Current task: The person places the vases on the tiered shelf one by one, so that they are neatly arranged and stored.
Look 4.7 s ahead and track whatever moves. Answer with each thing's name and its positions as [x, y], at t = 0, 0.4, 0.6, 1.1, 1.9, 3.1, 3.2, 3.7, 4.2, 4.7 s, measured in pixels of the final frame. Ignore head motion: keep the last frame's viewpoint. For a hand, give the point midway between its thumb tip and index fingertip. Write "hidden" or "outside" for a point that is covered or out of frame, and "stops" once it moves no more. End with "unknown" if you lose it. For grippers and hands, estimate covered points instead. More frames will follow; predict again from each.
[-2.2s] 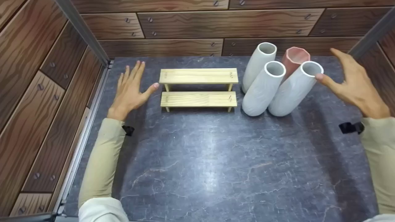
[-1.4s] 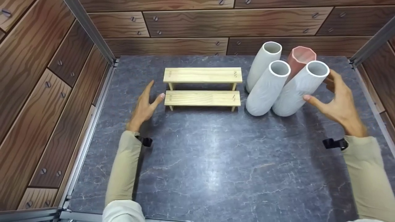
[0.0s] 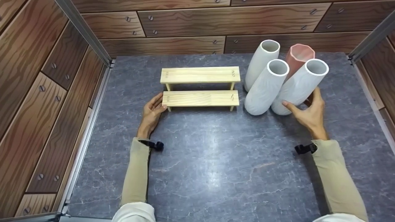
tall white textured vase: [299, 87] [300, 88] [301, 90] [304, 95] [300, 101] [278, 99] [276, 98] [263, 91] [252, 83] [240, 76]
right hand: [295, 97] [295, 98] [297, 100] [299, 106] [294, 113] [274, 111] [272, 110] [260, 104] [249, 97] [240, 91]

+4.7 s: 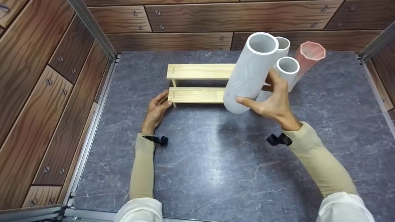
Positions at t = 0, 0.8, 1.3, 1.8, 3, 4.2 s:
tall white textured vase: [250, 73] [231, 56] [217, 47] [202, 40] [186, 35] [186, 38]
right hand: [249, 88] [233, 72] [219, 62] [206, 55] [192, 47] [192, 50]

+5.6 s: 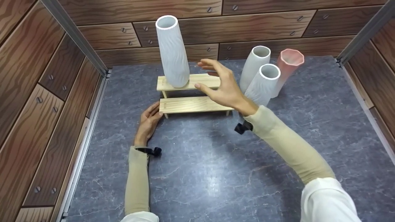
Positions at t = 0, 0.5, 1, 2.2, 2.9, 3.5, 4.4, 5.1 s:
right hand: [203, 77] [221, 89] [239, 102] [278, 100] [274, 98] [264, 102] stops

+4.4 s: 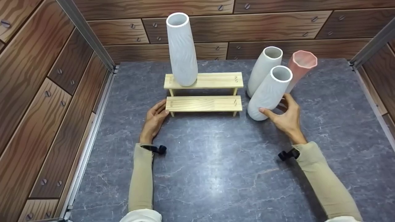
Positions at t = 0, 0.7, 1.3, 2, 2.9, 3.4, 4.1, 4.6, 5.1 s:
tall white textured vase: [270, 94] [271, 91] [267, 86] [262, 77] [249, 63] [240, 57] [231, 54] [230, 51] [229, 48]
right hand: [271, 105] [272, 102] [269, 98] [264, 91] [251, 78] [244, 72] [236, 69] [234, 66] [232, 62]

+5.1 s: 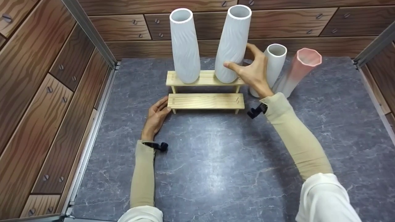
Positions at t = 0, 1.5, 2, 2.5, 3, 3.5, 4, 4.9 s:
right hand: [236, 59] [240, 60] [247, 67] [259, 72] [270, 76] [280, 79] [280, 79] [270, 78]

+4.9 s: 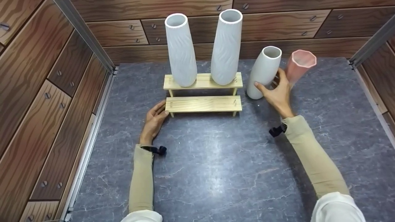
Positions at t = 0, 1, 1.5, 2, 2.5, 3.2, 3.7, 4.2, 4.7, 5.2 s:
smaller smooth white vase: [264, 73] [265, 78] [265, 81] [255, 84] [237, 85] [214, 84] [202, 85] [192, 86] [185, 86] [181, 86]
right hand: [267, 80] [269, 84] [268, 87] [258, 90] [242, 91] [220, 92] [209, 92] [198, 93] [193, 92] [189, 92]

